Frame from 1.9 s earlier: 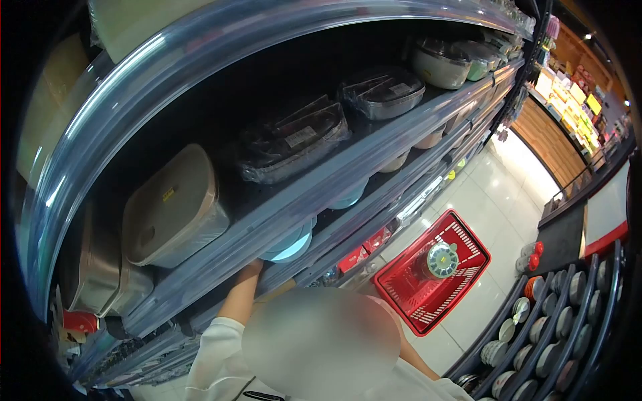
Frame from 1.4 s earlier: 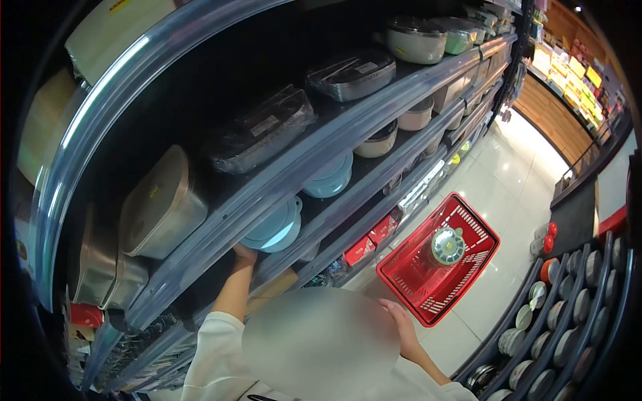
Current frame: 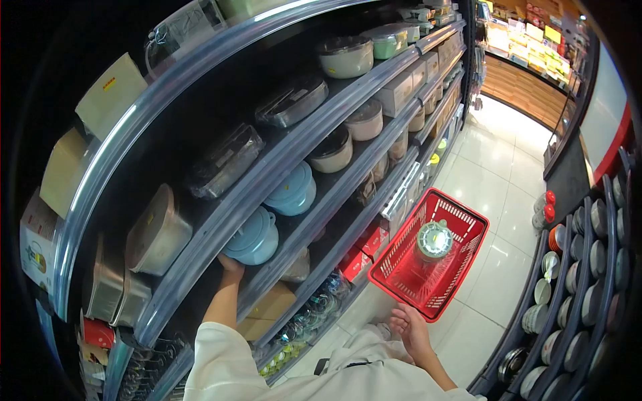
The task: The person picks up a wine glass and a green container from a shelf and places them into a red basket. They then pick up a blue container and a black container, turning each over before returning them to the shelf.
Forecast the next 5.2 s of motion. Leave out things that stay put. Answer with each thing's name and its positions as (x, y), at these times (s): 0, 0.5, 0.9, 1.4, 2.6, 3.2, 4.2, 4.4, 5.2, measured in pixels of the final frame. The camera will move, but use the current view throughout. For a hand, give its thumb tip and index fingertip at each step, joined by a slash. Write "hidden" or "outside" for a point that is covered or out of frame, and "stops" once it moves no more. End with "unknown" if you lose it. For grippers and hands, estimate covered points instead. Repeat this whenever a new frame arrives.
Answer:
left hand: (213, 238)/(226, 224) (216, 235)/(232, 225) (218, 236)/(232, 227) (211, 246)/(224, 231) (218, 244)/(225, 231) (213, 243)/(222, 231) (264, 272)/(248, 267) (274, 278)/(252, 267) (274, 276)/(252, 264)
right hand: (410, 308)/(400, 305) (402, 304)/(394, 301) (398, 300)/(391, 298) (401, 303)/(394, 300) (403, 304)/(397, 301) (406, 301)/(399, 298) (406, 294)/(400, 294) (421, 280)/(418, 281) (439, 252)/(438, 260)

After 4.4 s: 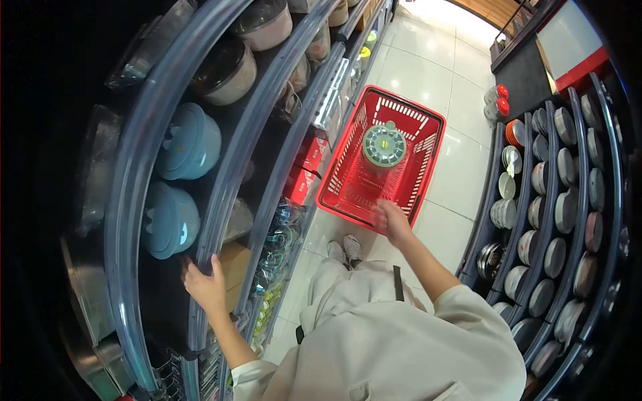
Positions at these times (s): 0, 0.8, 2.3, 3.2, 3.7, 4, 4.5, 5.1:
light green lidded container with handle: (384, 146) (383, 145) (351, 132) (272, 361) (260, 355) (256, 357) (255, 350) (243, 341)
left hand: (213, 258)/(187, 255) (212, 255)/(185, 252) (214, 266)/(185, 261) (206, 358)/(231, 319) (212, 351)/(220, 331) (218, 359)/(226, 349) (230, 358)/(231, 355) (238, 357)/(230, 353)
right hand: (380, 201)/(377, 201) (393, 160)/(392, 167) (382, 163)/(372, 163) (316, 320)/(309, 324) (299, 319)/(286, 317) (288, 311)/(278, 310) (286, 301)/(274, 300) (281, 289)/(268, 292)

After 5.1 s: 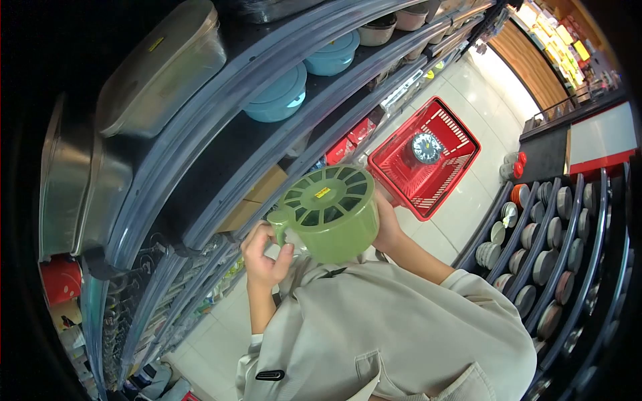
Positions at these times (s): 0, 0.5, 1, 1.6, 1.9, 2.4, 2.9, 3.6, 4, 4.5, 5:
light green lidded container with handle: (329, 213) (331, 214) (334, 208) (318, 221) (293, 242) (266, 267) (265, 268) (292, 244) (292, 232) (272, 239) (225, 269)
left hand: (290, 243)/(278, 239) (306, 252)/(289, 234) (315, 246)/(300, 228) (295, 264)/(287, 247) (266, 283)/(264, 270) (233, 296)/(231, 297) (217, 292)/(232, 293) (246, 270)/(250, 284) (263, 274)/(259, 277) (241, 276)/(228, 270) (178, 286)/(186, 266)
right hand: (368, 186)/(347, 189) (367, 186)/(349, 183) (370, 182)/(350, 187) (352, 194)/(332, 197) (324, 217)/(309, 211) (297, 246)/(281, 245) (293, 246)/(276, 249) (318, 216)/(302, 214) (319, 195)/(298, 200) (301, 216)/(291, 203) (254, 278)/(258, 230)

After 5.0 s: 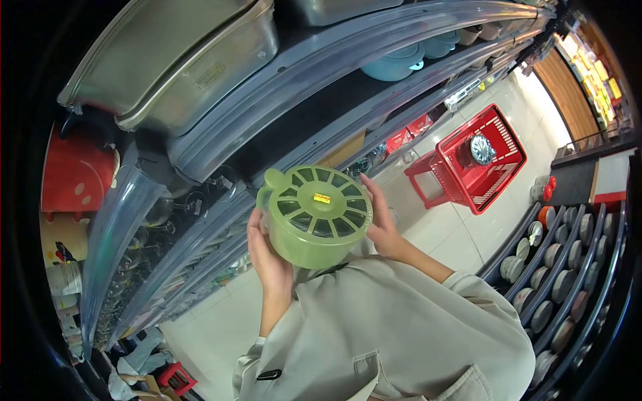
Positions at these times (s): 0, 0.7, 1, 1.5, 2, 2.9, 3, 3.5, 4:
light green lidded container with handle: (318, 214) (339, 188) (342, 162) (331, 108) (325, 100) (331, 93) stops
left hand: (251, 226)/(264, 205) (313, 213)/(292, 184) (312, 176)/(309, 163) (284, 122)/(290, 117) (277, 109)/(277, 107) (293, 120)/(282, 117) (308, 134)/(298, 129) (338, 264)/(337, 264) (349, 277)/(345, 281)
right hand: (362, 223)/(366, 175) (358, 232)/(376, 193) (386, 215)/(403, 175) (447, 179)/(461, 144) (472, 167)/(477, 133) (471, 178)/(467, 174) (472, 175)/(468, 173) (468, 173)/(463, 172) (469, 171)/(468, 169)

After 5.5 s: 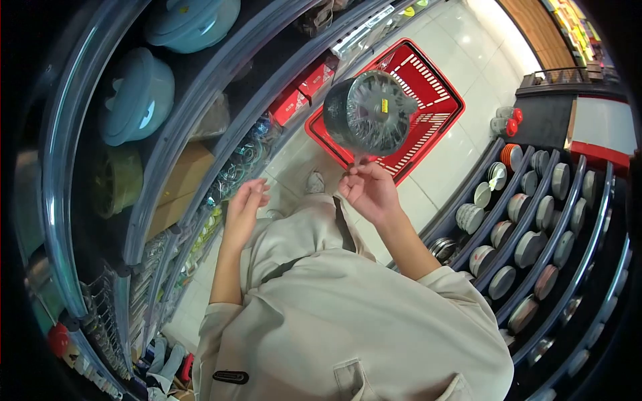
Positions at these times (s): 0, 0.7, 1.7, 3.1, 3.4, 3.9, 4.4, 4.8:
dark plastic-wrapped lidded container: (369, 113) (245, 193) (166, 295) (107, 258) (106, 249) stops
left hand: (259, 188)/(265, 182) (234, 247)/(183, 188) (171, 319)/(169, 294) (127, 313)/(125, 298) (132, 313)/(133, 305) (130, 313)/(134, 304) (136, 309)/(137, 302) (160, 295)/(163, 291)
right hand: (364, 167)/(363, 163) (293, 207)/(284, 192) (207, 285)/(202, 280) (119, 276)/(102, 243) (113, 264)/(97, 235) (115, 261)/(96, 234) (118, 262)/(97, 239) outside

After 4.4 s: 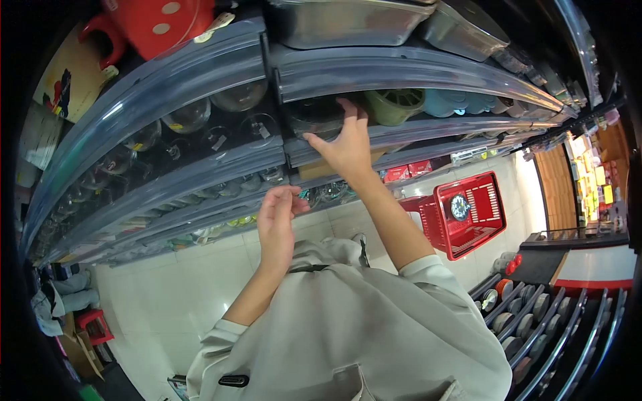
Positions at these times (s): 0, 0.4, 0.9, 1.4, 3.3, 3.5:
left hand: (287, 194)/(296, 190) (322, 210)/(327, 209) (379, 228)/(381, 229) (425, 219)/(425, 226) (491, 206)/(490, 208) (483, 202)/(482, 204)
right hand: (313, 138)/(346, 98) (534, 379)/(558, 363) unknown

